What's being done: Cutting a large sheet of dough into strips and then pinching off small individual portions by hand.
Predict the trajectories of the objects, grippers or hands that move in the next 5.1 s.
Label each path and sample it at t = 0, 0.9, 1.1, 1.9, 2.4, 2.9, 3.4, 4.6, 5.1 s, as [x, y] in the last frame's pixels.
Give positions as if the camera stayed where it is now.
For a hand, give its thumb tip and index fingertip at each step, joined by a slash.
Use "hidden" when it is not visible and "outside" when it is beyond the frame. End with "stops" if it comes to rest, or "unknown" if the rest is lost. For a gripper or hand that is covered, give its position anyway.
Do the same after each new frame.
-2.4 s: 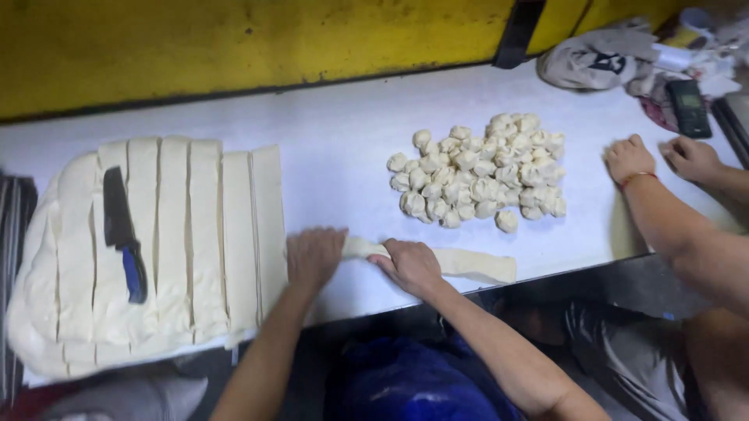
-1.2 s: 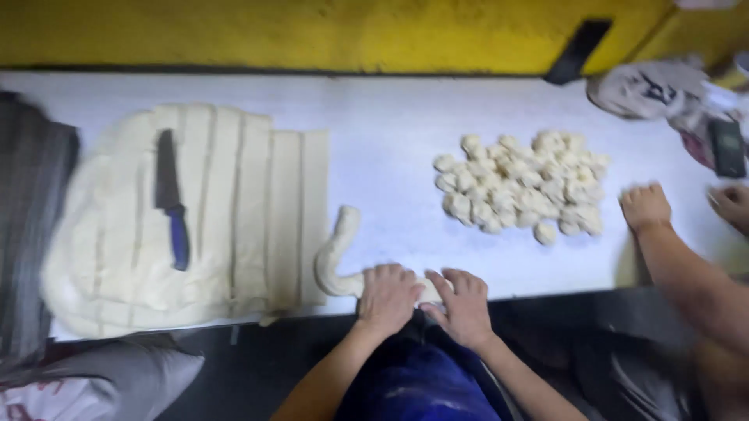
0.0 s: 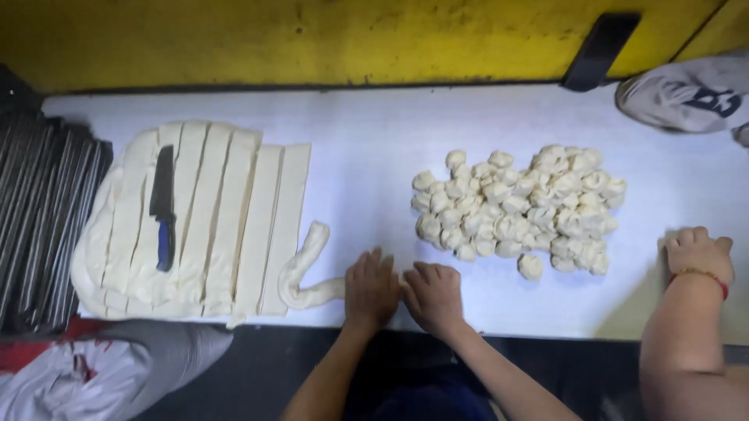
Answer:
long dough strip: [328, 291] [327, 297] [335, 296] [317, 298] [307, 297] [303, 295] [292, 292] [285, 287] [292, 273]
small dough portion: hidden hidden hidden hidden hidden [373, 309] [361, 185] stops
left hand: [394, 275]/[390, 257] [402, 318]/[404, 301] [424, 310]/[423, 303] [387, 300]/[387, 280] [374, 287]/[371, 268] [379, 265]/[379, 268] [352, 294]/[356, 266] [325, 294]/[321, 277] [334, 270]/[339, 272]
right hand: [401, 284]/[406, 275] [417, 286]/[416, 301] [429, 284]/[427, 300] [393, 272]/[396, 285] [409, 246]/[420, 229] [359, 327]/[355, 318] [363, 260]/[365, 273] [371, 246]/[376, 238] [316, 337]/[313, 352]

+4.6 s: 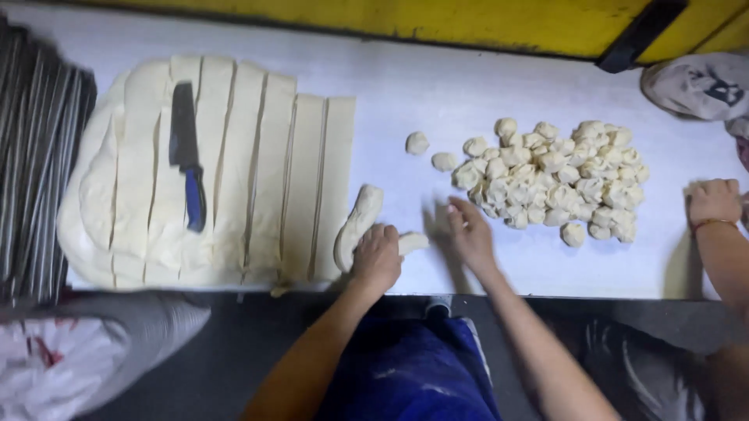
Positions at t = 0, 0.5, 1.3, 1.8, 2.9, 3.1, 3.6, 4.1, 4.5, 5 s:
long dough strip: [351, 248] [352, 234] [421, 269] [415, 271] [409, 266] [404, 259] [403, 264] [401, 253] [398, 253] [388, 252]
small dough portion: hidden [417, 313] [444, 183] stops
left hand: [399, 256]/[392, 239] [405, 232]/[402, 234] [399, 242]/[393, 208] [468, 285]/[470, 267] [479, 285]/[475, 276] [470, 262]/[465, 243] [464, 287]/[463, 269] [425, 270]/[425, 254] [441, 271]/[440, 268] [407, 263]/[405, 253]
right hand: [453, 208]/[450, 199] [404, 299]/[403, 315] [462, 288]/[469, 258] [481, 259]/[473, 264] [487, 261]/[481, 275] [465, 331]/[464, 327] [464, 254]/[456, 267] [481, 247]/[468, 247] [452, 256]/[450, 271] [416, 243]/[409, 249]

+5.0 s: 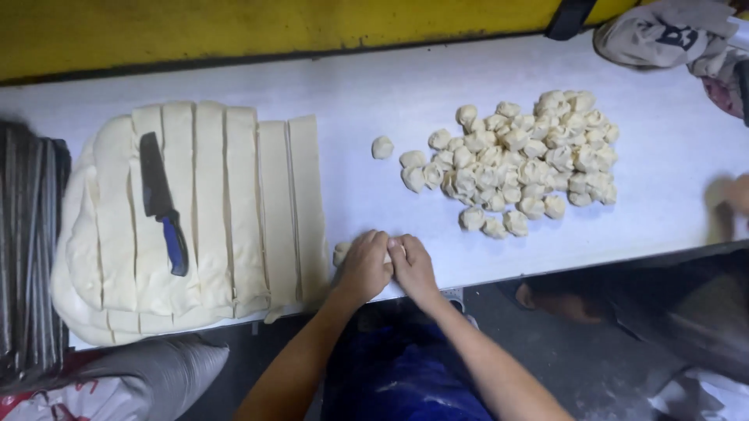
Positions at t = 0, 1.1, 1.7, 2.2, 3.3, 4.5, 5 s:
long dough strip: [369, 253] [396, 250] [385, 250] [408, 252] [407, 255] hidden hidden
left hand: [389, 260]/[385, 251] [419, 250]/[408, 244] [371, 256]/[368, 233] [408, 269]/[410, 237] [404, 279]/[396, 218] [419, 224]/[428, 189] [484, 223]/[485, 185]
right hand: [392, 239]/[390, 246] [408, 228]/[410, 237] [393, 269]/[397, 234] [414, 235]/[410, 246] [417, 232]/[410, 244] [523, 241]/[533, 228] [501, 218]/[496, 207]

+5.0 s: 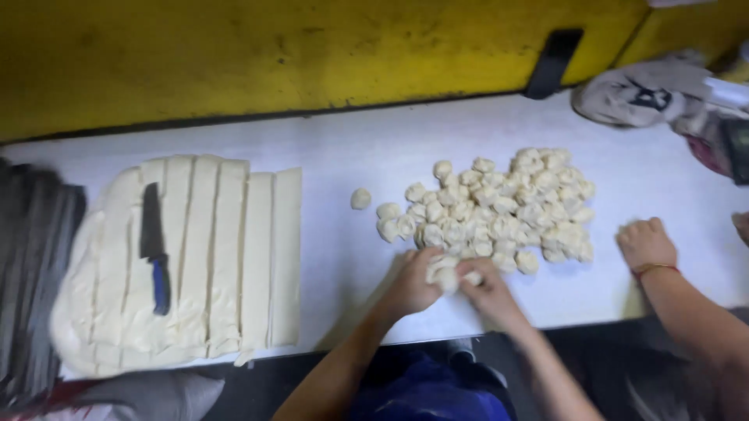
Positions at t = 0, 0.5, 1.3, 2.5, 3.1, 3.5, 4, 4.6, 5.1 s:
long dough strip: [286, 257] [286, 257] [285, 261] [349, 296] [391, 297] [376, 297] [401, 299] [323, 308] [313, 315]
left hand: [437, 288]/[439, 251] [364, 292]/[352, 306] [231, 214]/[238, 231] [210, 313]/[227, 294] [329, 268]/[322, 244] [331, 309]/[321, 292] [399, 297]/[387, 288] [358, 312]/[341, 298] [362, 335]/[367, 307]
right hand: [461, 281]/[457, 270] [529, 220]/[527, 216] [284, 185]/[280, 176] [412, 320]/[414, 312] [342, 287]/[342, 267] [348, 312]/[349, 280] [425, 323]/[428, 280] [362, 322]/[358, 288] [367, 338]/[373, 310]

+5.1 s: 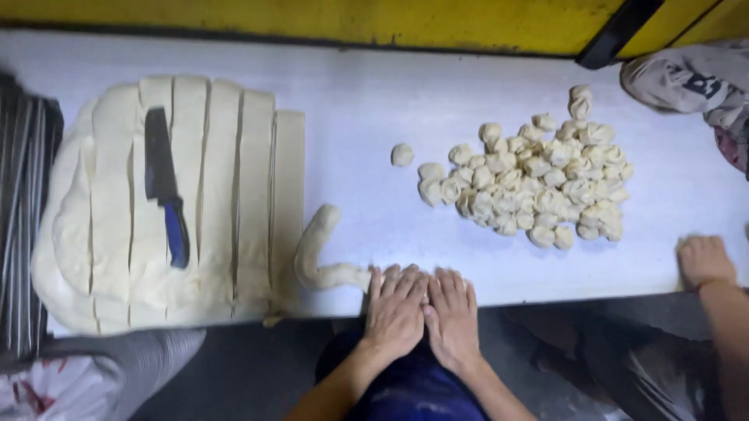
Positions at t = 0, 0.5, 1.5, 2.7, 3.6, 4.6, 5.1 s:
long dough strip: [357, 277] [360, 265] [359, 278] [339, 283] [333, 276] [317, 276] [311, 266]
left hand: [423, 303]/[426, 274] [430, 247]/[423, 217] [467, 305]/[465, 291] [434, 308]/[440, 263] [398, 281]/[395, 263] [378, 288]/[382, 263] [377, 260]/[371, 259]
right hand: [427, 307]/[429, 277] [434, 245]/[436, 225] [478, 275]/[474, 289] [459, 286]/[484, 255] [432, 249]/[428, 250] [388, 255]/[387, 265] [381, 334]/[379, 340]

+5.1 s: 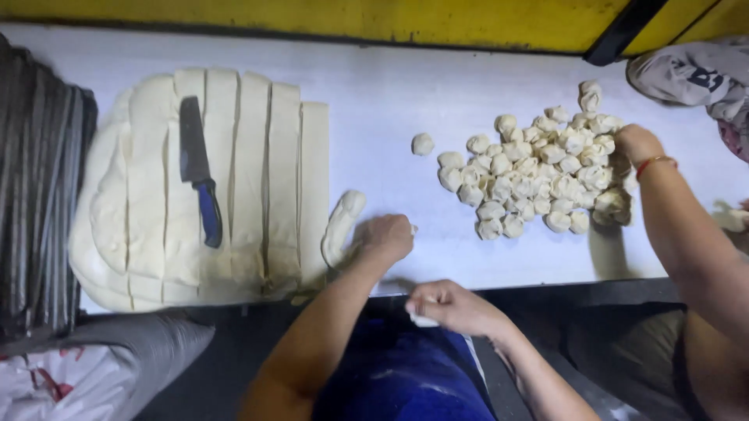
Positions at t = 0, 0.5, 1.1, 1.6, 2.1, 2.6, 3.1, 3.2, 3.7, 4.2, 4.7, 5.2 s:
long dough strip: [342, 243] [336, 245] [379, 247] [423, 272] [420, 266] [413, 260] [419, 264] [419, 269] [417, 257] [410, 247] [398, 255] [395, 238]
small dough portion: [424, 316] [458, 212] stops
left hand: [407, 237]/[400, 237] [382, 263]/[383, 239] [389, 207]/[370, 167] [385, 246]/[377, 245] [459, 280]/[458, 262] [482, 241]/[471, 244] [450, 293]/[457, 257] [472, 290]/[467, 269] [442, 274]/[436, 248] [450, 253]/[447, 252] [414, 267]/[415, 246] [433, 238]/[417, 220]
right hand: [413, 306]/[411, 312] [383, 229]/[383, 243] [393, 254]/[403, 226] [468, 280]/[470, 251] [475, 251]/[465, 256] [464, 334]/[474, 346] [459, 254]/[452, 265] [466, 254]/[463, 266] [527, 245]/[529, 234] [465, 258]/[457, 266] [427, 237]/[419, 242] [432, 286]/[430, 291]

